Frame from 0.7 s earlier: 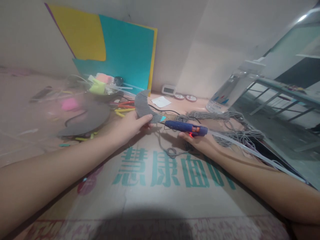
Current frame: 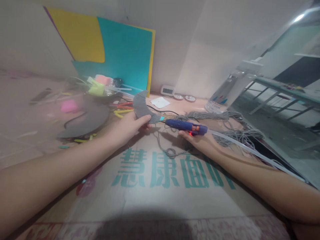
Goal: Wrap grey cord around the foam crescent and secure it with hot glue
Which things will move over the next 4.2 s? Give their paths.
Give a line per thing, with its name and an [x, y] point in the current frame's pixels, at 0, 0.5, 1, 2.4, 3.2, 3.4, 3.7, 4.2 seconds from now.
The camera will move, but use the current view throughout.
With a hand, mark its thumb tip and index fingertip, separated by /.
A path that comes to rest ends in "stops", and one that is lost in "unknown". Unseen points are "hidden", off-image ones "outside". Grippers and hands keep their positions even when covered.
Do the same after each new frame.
blue hot glue gun: [187, 126] [187, 125] [188, 123] [193, 122] [192, 122] [191, 122] [191, 121] [205, 93]
left hand: [153, 117]/[150, 120] [153, 117]/[150, 120] [154, 118]/[150, 121] [151, 115]/[147, 125] [152, 115]/[147, 124] [151, 116]/[147, 124] [151, 116]/[147, 124] [152, 116]/[148, 127]
right hand: [179, 130]/[183, 129] [178, 129]/[181, 127] [179, 128]/[183, 129] [186, 125]/[189, 134] [184, 126]/[185, 129] [184, 126]/[184, 127] [185, 124]/[187, 130] [199, 95]/[192, 106]

